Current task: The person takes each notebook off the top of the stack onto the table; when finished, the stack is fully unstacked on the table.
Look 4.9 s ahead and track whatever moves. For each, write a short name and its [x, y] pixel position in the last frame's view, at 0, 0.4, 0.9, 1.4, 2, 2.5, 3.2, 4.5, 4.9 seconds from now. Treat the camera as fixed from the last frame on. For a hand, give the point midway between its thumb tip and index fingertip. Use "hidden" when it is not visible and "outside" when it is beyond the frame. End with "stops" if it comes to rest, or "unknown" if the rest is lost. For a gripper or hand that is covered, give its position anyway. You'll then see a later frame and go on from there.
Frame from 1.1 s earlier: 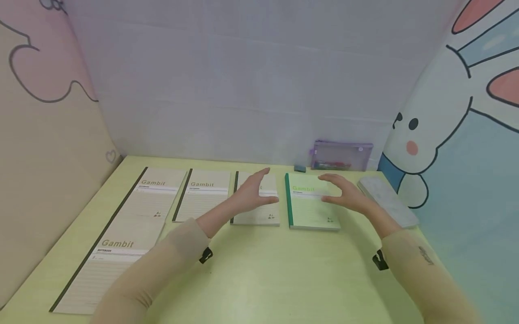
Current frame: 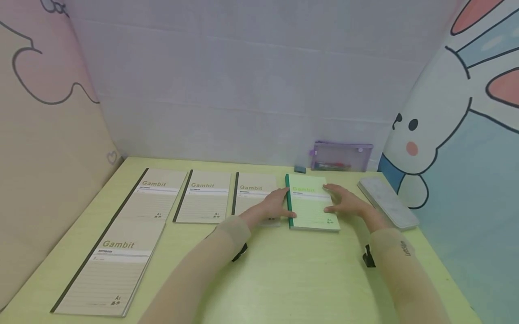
green Gambit notebook: [312, 202] [312, 202] [311, 203] [309, 202] [302, 195] [288, 188] [251, 197] [192, 255] [186, 266]
left hand: [291, 201] [293, 202] [293, 201] [291, 198] [283, 190] [267, 181] [228, 186] [174, 231] [173, 241]
right hand: [323, 198] [323, 199] [321, 202] [321, 201] [322, 190] [311, 182] [280, 191] [217, 244] [213, 253]

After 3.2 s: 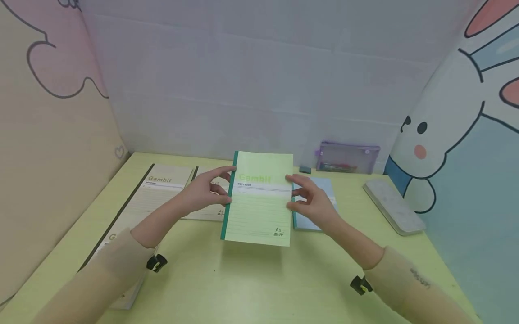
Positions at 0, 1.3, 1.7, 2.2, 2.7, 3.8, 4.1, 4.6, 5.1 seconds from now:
green Gambit notebook: [259, 197] [198, 252] [192, 263] [190, 265] [182, 246] stops
left hand: [233, 184] [179, 227] [178, 237] [176, 240] [193, 215] [288, 191] [293, 198] [296, 201] [298, 202]
right hand: [285, 191] [221, 241] [217, 250] [216, 253] [244, 227] [327, 193] [329, 196] [327, 200] [326, 200]

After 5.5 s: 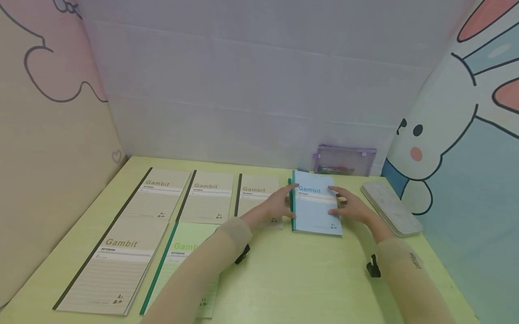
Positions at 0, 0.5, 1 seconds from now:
right hand: [328, 199] [331, 190] [330, 183]

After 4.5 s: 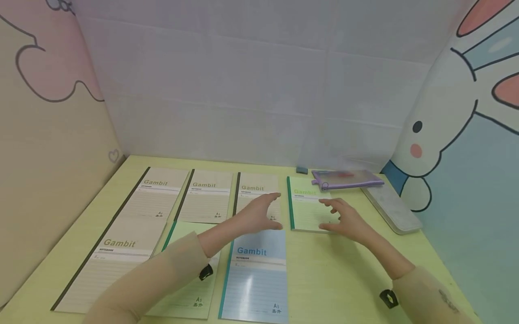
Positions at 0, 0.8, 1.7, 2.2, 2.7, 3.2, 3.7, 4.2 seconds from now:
green Gambit notebook: [312, 204] [312, 205] [314, 203] [316, 205] [314, 216] [315, 227] [322, 258] [324, 280]
left hand: [280, 210] [294, 206] [298, 198] [297, 200] [293, 213] [294, 226] [294, 245] [296, 259]
right hand: [319, 214] [324, 212] [327, 206] [332, 207] [326, 217] [334, 223] [341, 246] [340, 266]

